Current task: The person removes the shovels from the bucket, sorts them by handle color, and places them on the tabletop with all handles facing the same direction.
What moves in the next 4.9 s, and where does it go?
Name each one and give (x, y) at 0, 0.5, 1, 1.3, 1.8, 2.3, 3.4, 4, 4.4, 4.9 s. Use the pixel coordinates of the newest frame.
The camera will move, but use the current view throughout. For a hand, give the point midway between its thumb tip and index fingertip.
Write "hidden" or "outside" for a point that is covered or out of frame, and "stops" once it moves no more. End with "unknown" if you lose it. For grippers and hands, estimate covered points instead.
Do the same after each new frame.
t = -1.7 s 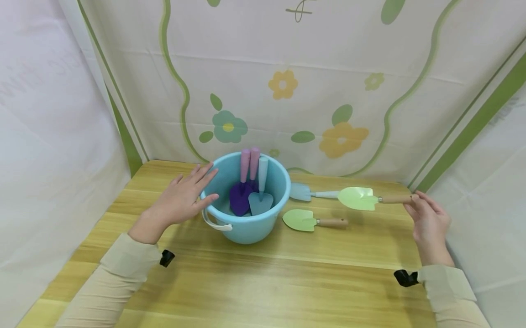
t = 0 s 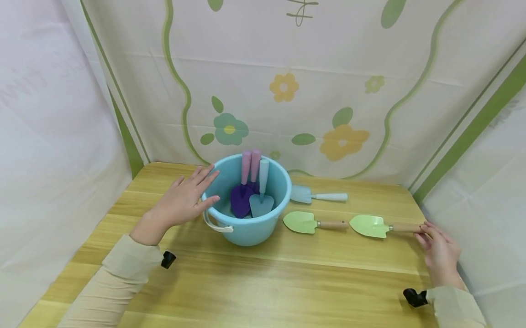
right hand: (428, 226) (427, 230) (426, 232) (424, 232) (424, 231) (429, 229) (429, 208) (402, 189) (393, 176) (375, 164)

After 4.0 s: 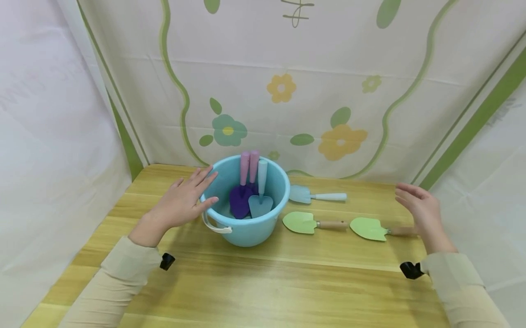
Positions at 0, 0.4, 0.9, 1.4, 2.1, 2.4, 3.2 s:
right hand: (401, 188) (391, 176) (373, 164) (347, 161) (302, 157) (288, 156) (264, 164)

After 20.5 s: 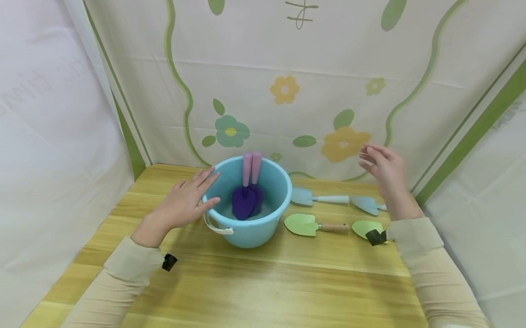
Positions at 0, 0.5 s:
right hand: (368, 147) (324, 149)

